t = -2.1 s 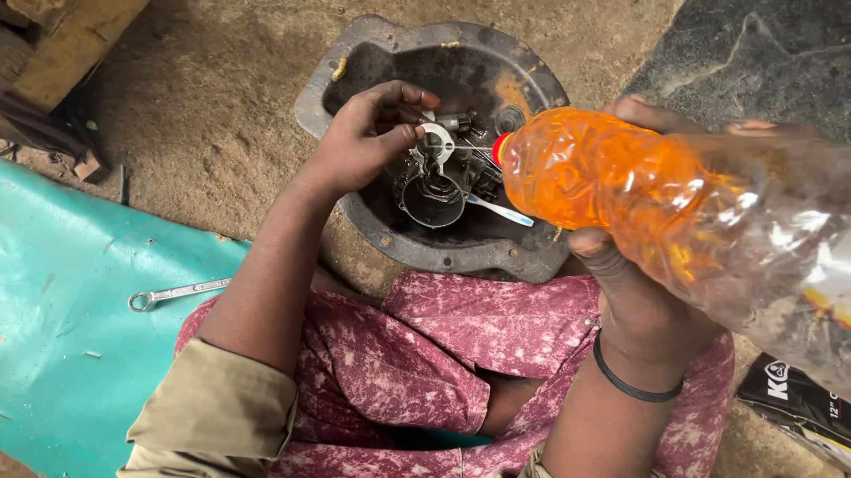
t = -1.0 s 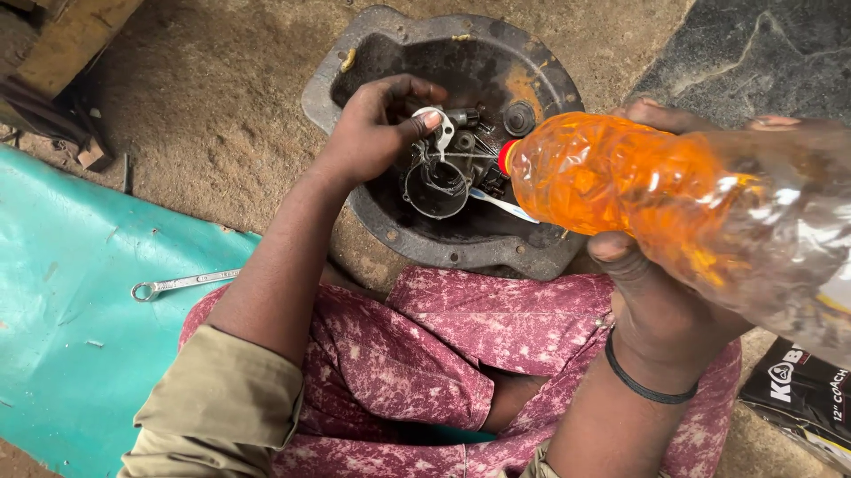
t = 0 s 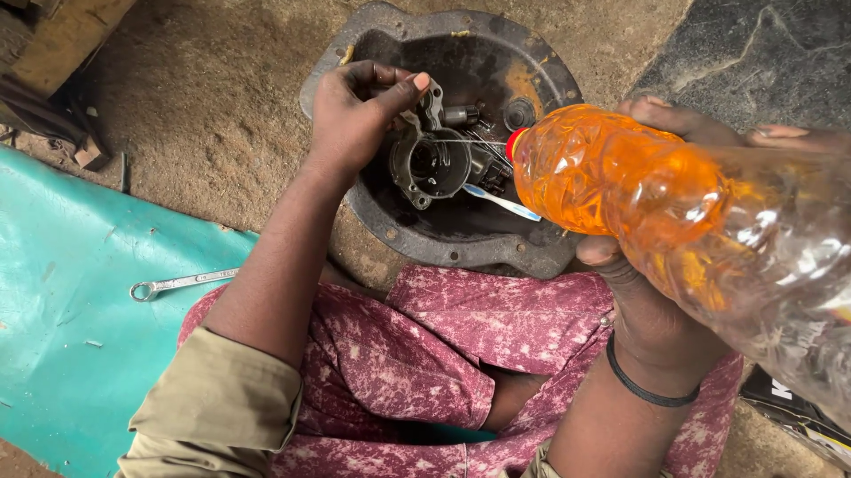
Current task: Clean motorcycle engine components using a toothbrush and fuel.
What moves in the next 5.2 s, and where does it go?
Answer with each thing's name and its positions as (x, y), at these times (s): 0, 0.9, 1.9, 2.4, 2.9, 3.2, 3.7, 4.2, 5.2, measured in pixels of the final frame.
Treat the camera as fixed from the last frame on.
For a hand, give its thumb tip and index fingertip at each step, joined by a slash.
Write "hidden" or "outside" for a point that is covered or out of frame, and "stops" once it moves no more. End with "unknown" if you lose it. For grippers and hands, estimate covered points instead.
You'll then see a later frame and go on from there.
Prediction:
plastic fuel bottle with red cap: (698, 226) (705, 239) (704, 239) (715, 247) (712, 253) (707, 258) (697, 258) (691, 241) (665, 182)
cast metal starter motor housing: (429, 153) (433, 149) (436, 146) (438, 143) (430, 138) (427, 139) (429, 137) (430, 140) (444, 163)
left hand: (422, 81)/(410, 84) (416, 76)/(401, 97) (405, 77)/(396, 100) (406, 75)/(396, 101) (419, 77)/(405, 80) (423, 81)/(408, 78) (424, 79)/(408, 78) (424, 81)/(408, 81) (461, 96)/(405, 121)
right hand: (567, 243)/(687, 153) (551, 240)/(703, 146) (554, 235)/(655, 142) (558, 240)/(652, 159) (544, 232)/(660, 156) (549, 225)/(645, 154) (563, 242)/(657, 174) (583, 256)/(699, 181) (592, 226)/(712, 154)

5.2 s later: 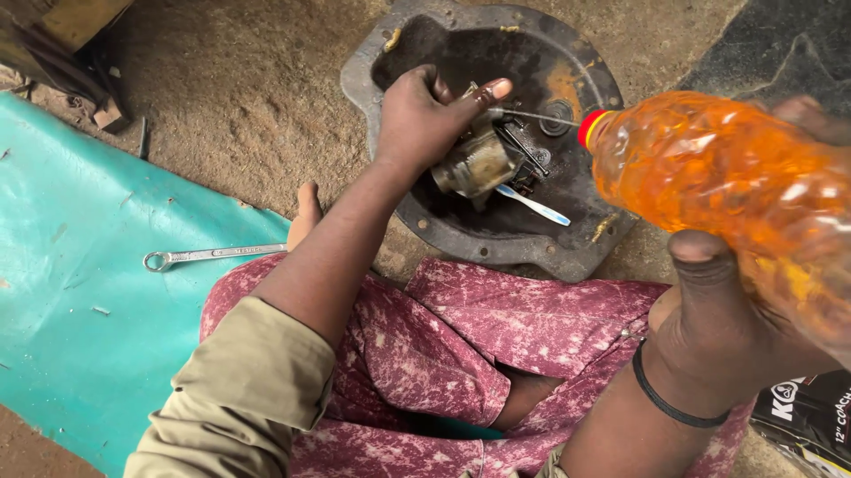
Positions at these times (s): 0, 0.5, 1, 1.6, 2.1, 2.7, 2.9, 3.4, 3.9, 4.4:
plastic fuel bottle with red cap: (738, 186) (703, 196) (694, 205) (705, 194) (703, 202) (694, 204) (707, 197) (711, 197) (711, 197) (706, 191)
cast metal starter motor housing: (476, 157) (495, 162) (497, 160) (499, 156) (502, 152) (502, 152) (502, 153) (506, 148) stops
left hand: (503, 91)/(441, 111) (514, 105)/(463, 112) (515, 101)/(462, 129) (504, 88)/(459, 134) (499, 81)/(452, 133) (498, 79)/(455, 131) (499, 82)/(454, 134) (488, 74)/(453, 130) stops
right hand: (658, 223)/(787, 163) (626, 231)/(744, 163) (608, 229)/(711, 172) (621, 222)/(717, 170) (612, 213)/(708, 161) (611, 214)/(707, 163) (612, 214)/(715, 165) (607, 209)/(712, 161) (602, 215)/(699, 172) (603, 216)/(708, 163)

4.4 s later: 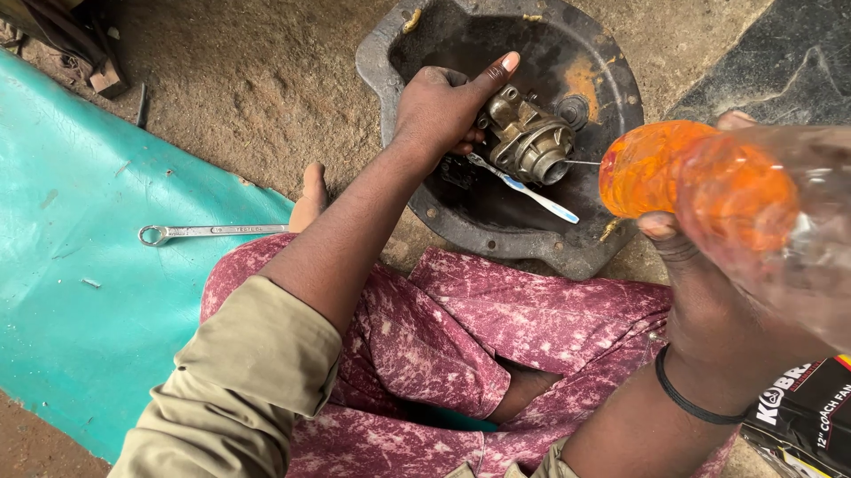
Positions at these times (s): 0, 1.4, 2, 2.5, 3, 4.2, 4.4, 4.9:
plastic fuel bottle with red cap: (745, 199) (781, 178) (800, 180) (797, 173) (788, 181) (761, 208) (775, 196) (787, 167)
cast metal starter motor housing: (529, 139) (526, 140) (524, 142) (488, 145) (495, 144) stops
left hand: (512, 65)/(477, 119) (512, 66)/(477, 120) (511, 67)/(478, 118) (510, 103)/(507, 78) (491, 102)/(519, 76) (494, 108)/(502, 84) (496, 106)/(501, 83) (473, 154)/(522, 99)
right hand: (634, 217)/(749, 171) (717, 187)/(800, 157) (731, 184)/(809, 161) (781, 196)/(825, 177) (733, 210)/(832, 173) (699, 227)/(819, 180) (739, 237)/(825, 186) (816, 224)/(849, 200)

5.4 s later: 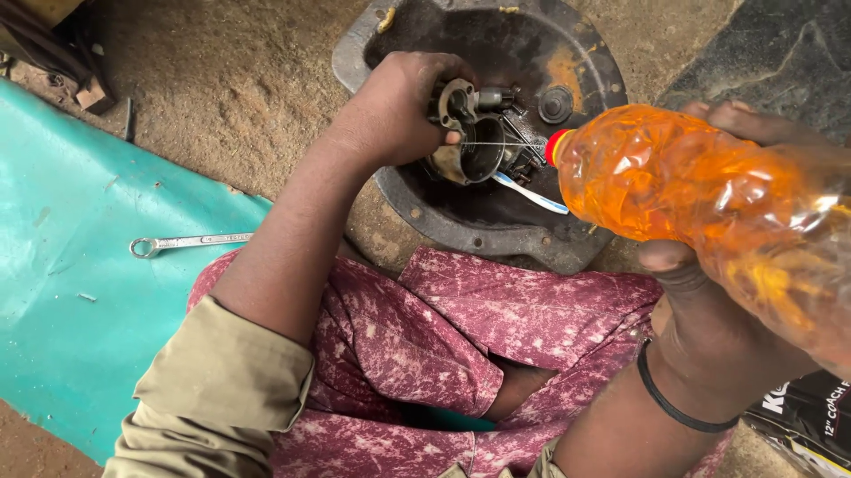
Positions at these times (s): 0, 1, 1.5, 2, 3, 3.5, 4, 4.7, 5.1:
plastic fuel bottle with red cap: (718, 206) (723, 145) (715, 177) (733, 182) (725, 252) (726, 255) (722, 266) stops
cast metal starter motor housing: (465, 138) (463, 140) (480, 113) (474, 138) (461, 149) (458, 141) (470, 142) (497, 156) (526, 144)
left hand: (457, 140)/(470, 80) (464, 144)/(478, 81) (497, 104)/(483, 31) (496, 77)/(444, 80) (472, 80)/(420, 97) (466, 83)/(406, 109) (477, 78)/(439, 101) (478, 60)/(419, 117) (456, 66)/(409, 78)
right hand: (658, 244)/(804, 154) (692, 172)/(835, 124) (772, 175)/(698, 140) (773, 177)/(725, 142) (742, 241)/(740, 208) (740, 237)/(733, 206) (543, 178)/(560, 165) (492, 172)/(525, 154) (515, 157)/(555, 140)

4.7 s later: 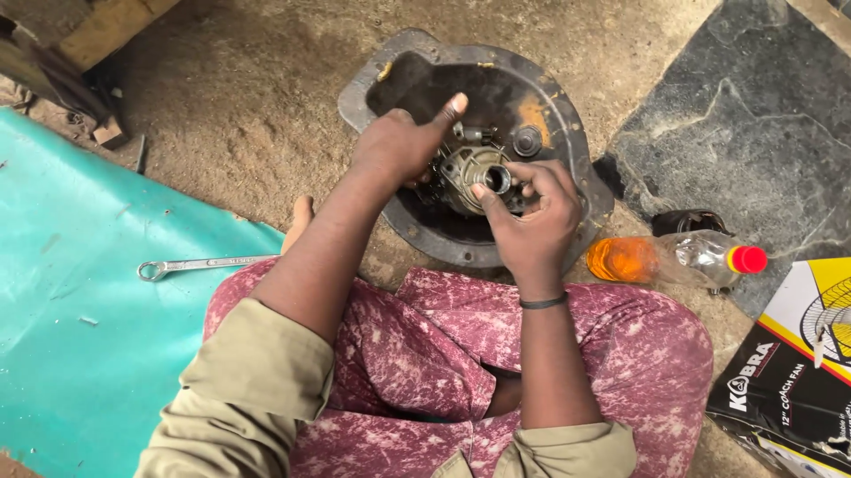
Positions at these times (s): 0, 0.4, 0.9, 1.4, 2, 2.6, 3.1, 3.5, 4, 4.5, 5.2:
cast metal starter motor housing: (481, 178) (505, 166) (503, 169) (641, 121) (691, 177) (694, 168) stops
white and blue toothbrush: (502, 207) (502, 207) (502, 207) (502, 207) (502, 207) (502, 207) (478, 202) (487, 200) (485, 208) (499, 194) (495, 163)
small round metal brush holder plate: hidden hidden hidden hidden hidden hidden hidden hidden hidden (437, 130) (459, 126)
left hand: (464, 100)/(415, 146) (446, 105)/(406, 115) (448, 104)/(421, 128) (455, 120)/(431, 122) (458, 131)/(444, 126) (427, 125)/(438, 107) (418, 161)/(425, 152) (417, 164)/(420, 156) (431, 145)/(440, 137) (447, 147)/(453, 109) (464, 150)/(461, 112)
right hand: (479, 187)/(506, 171) (497, 175)/(529, 161) (505, 179)/(531, 161) (686, 106)/(705, 91) (715, 176)/(728, 163) (637, 217)/(626, 213) (487, 217)/(499, 197) (501, 210)/(503, 201) (499, 217)/(503, 213) (511, 210)/(513, 204) (503, 187)/(508, 179)

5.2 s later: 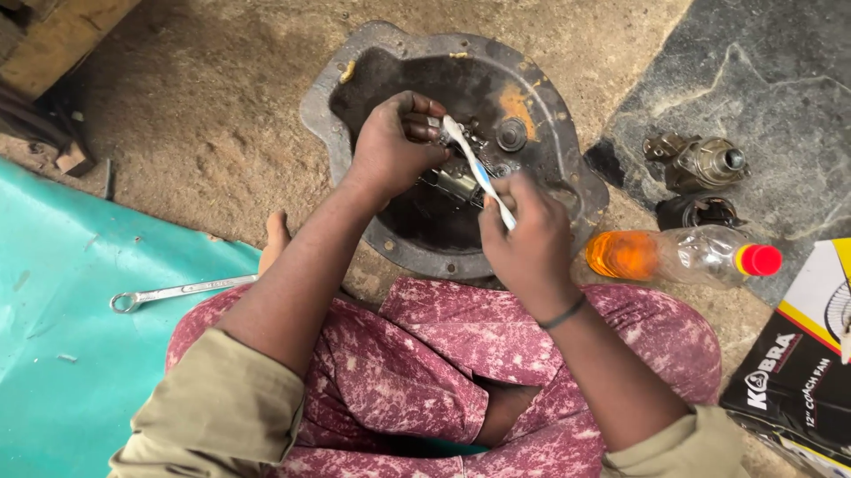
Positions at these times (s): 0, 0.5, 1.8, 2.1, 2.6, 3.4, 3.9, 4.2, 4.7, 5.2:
white and blue toothbrush: (479, 171) (473, 191) (488, 164) (495, 164) (472, 224) (507, 173) (485, 170) (478, 181) (522, 170) (500, 192)
small round metal brush holder plate: (439, 133) (431, 121) (441, 121) (451, 133) (433, 109) (460, 143) (467, 136) (466, 136) (457, 134) (458, 134)
left hand: (447, 158)/(440, 118) (426, 137)/(404, 95) (466, 135)/(445, 110) (473, 147)/(452, 119) (451, 128)/(430, 91) (478, 166)/(460, 74) (472, 160)/(446, 60) (469, 155)/(450, 61) (465, 160)/(458, 77) (456, 159)/(458, 72)
right hand: (488, 197)/(492, 189) (488, 215)/(494, 210) (492, 191)/(500, 189) (498, 188)/(505, 189) (485, 228)/(486, 224) (516, 194)/(523, 191) (496, 191)/(502, 192) (486, 198)/(486, 196) (535, 190)/(538, 185) (512, 213)/(516, 206)

